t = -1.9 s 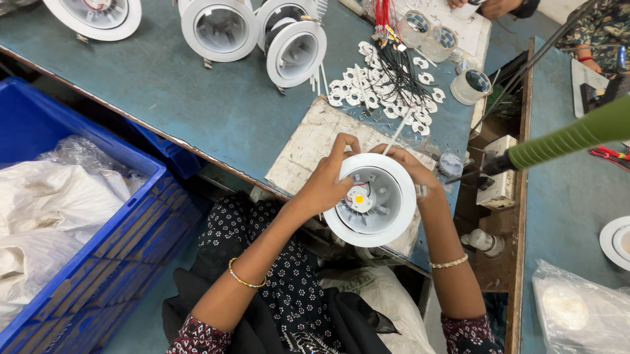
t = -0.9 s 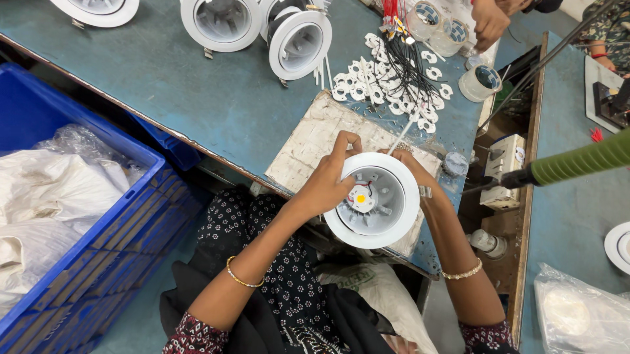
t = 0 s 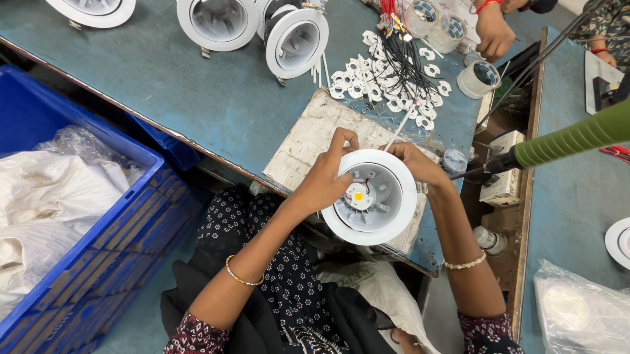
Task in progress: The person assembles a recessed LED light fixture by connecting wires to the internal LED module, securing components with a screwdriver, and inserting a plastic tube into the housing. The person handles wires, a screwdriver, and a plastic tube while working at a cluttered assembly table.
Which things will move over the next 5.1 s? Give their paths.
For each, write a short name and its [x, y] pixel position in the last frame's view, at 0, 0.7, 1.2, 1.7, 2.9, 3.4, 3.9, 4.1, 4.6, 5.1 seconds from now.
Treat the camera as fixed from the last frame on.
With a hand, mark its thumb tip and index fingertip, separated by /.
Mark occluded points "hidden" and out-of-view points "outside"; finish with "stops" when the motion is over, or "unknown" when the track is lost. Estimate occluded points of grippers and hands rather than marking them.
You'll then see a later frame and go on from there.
thin white plastic tube: [398, 131] [401, 137] [398, 129] [382, 129] [394, 126] [389, 125] [391, 128] [381, 125] [395, 133] [499, 60]
left hand: [347, 176]/[352, 144] [347, 175]/[353, 146] [348, 175]/[352, 146] [350, 174]/[353, 146] [349, 175]/[353, 146] [349, 172]/[350, 142] [349, 174]/[346, 144] [348, 176]/[344, 145] [356, 165]/[358, 134] [360, 139]/[371, 139]
right hand: [380, 170]/[378, 163] [387, 167]/[381, 156] [378, 164]/[377, 163] [379, 163]/[371, 153] [385, 156]/[379, 150] [379, 151]/[374, 148] [377, 160]/[374, 159] [373, 165]/[370, 163] [400, 128]/[396, 128] [477, 67]/[470, 73]

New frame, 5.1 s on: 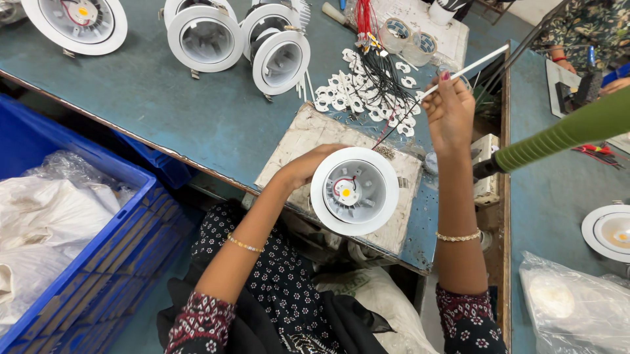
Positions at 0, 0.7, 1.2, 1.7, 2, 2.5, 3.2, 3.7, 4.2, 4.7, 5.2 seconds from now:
thin white plastic tube: [465, 70] [489, 61] [416, 128] [385, 136] [387, 131] [393, 130] [385, 135] [379, 133] [388, 137] stops
left hand: [346, 148]/[357, 148] [388, 109]/[390, 111] [365, 150]/[370, 151] [359, 157]/[365, 156] [357, 153]/[361, 154] [362, 155]/[365, 153] [356, 152]/[347, 122] [359, 147]/[339, 114] [360, 149]/[341, 103] [356, 147]/[353, 131] [357, 146]/[361, 143]
right hand: [446, 77]/[441, 82] [487, 62]/[486, 45] [413, 120]/[405, 129] [372, 150]/[371, 148] [374, 142]/[372, 145] [373, 135]/[370, 136] [366, 152]/[367, 150] [357, 141]/[355, 140] [367, 145]/[366, 144] [373, 139]/[373, 144] [371, 143]/[369, 142]

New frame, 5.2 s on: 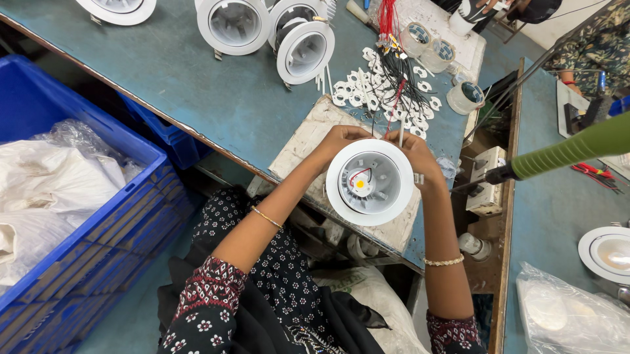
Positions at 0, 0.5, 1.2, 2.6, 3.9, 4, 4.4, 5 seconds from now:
thin white plastic tube: [402, 134] [401, 130] [403, 139] [514, 66] [501, 67] [500, 67] [487, 79] [434, 101]
left hand: [370, 144]/[374, 141] [371, 148]/[377, 145] [366, 147]/[370, 145] [415, 105]/[423, 107] [427, 102]/[435, 107] [427, 103]/[437, 108] [425, 103]/[432, 108] [397, 136]/[405, 145]
right hand: [384, 142]/[381, 141] [386, 139]/[386, 132] [386, 148]/[388, 152] [593, 21]/[558, 38] [546, 39]/[519, 48] [543, 41]/[514, 49] [522, 56]/[497, 57] [413, 113]/[406, 115]

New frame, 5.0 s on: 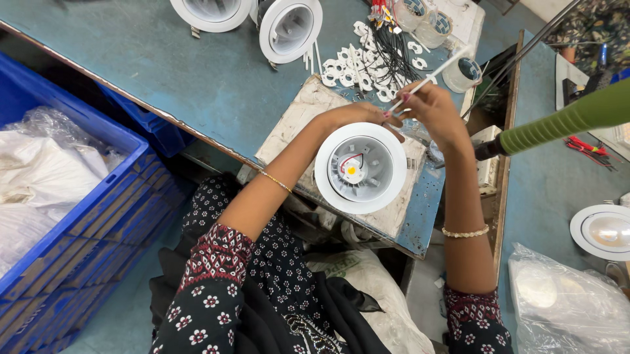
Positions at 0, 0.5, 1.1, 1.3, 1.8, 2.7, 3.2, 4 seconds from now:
white recessed LED light fixture with wires: [360, 168] [356, 172] [355, 176] [355, 179] [356, 180] [355, 181] [354, 181] [356, 176]
thin white plastic tube: [429, 79] [381, 109] [376, 117] [381, 118] [374, 116] [354, 114] [383, 123] [383, 112]
left hand: [390, 117]/[399, 127] [347, 123]/[355, 137] [331, 158]/[345, 128] [331, 159]/[344, 128] [330, 162]/[343, 132] [330, 159]/[338, 137] stops
right hand: [406, 92]/[400, 95] [367, 124]/[360, 127] [366, 147]/[360, 143] [365, 153]/[359, 148] [364, 151]/[353, 143] [353, 150]/[346, 148] [362, 155]/[357, 148] [372, 155]/[361, 140]

